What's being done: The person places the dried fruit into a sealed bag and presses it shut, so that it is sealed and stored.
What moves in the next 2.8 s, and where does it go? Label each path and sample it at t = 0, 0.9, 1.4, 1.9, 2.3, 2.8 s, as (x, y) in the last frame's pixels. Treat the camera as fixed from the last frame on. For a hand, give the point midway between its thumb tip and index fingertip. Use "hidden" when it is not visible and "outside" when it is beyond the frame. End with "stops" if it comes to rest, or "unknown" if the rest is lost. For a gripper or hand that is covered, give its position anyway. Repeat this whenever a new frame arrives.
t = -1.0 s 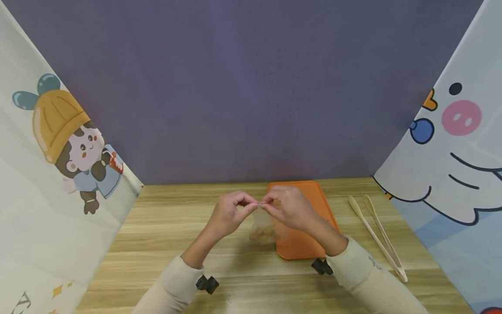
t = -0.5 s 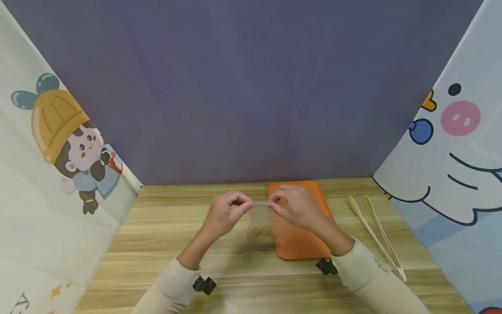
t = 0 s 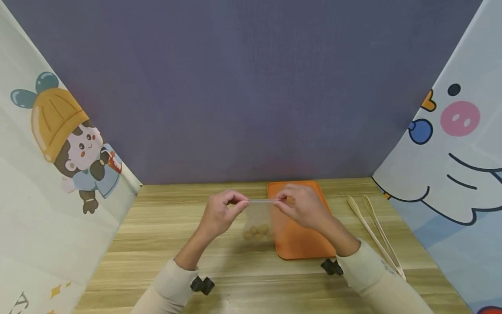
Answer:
clear zip bag of dried fruit: (260, 222) (259, 224) (260, 231) (263, 275) (255, 268) (252, 262)
left hand: (250, 204) (244, 206) (240, 217) (240, 256) (233, 241) (234, 232)
right hand: (277, 205) (291, 208) (292, 220) (292, 252) (278, 240) (272, 231)

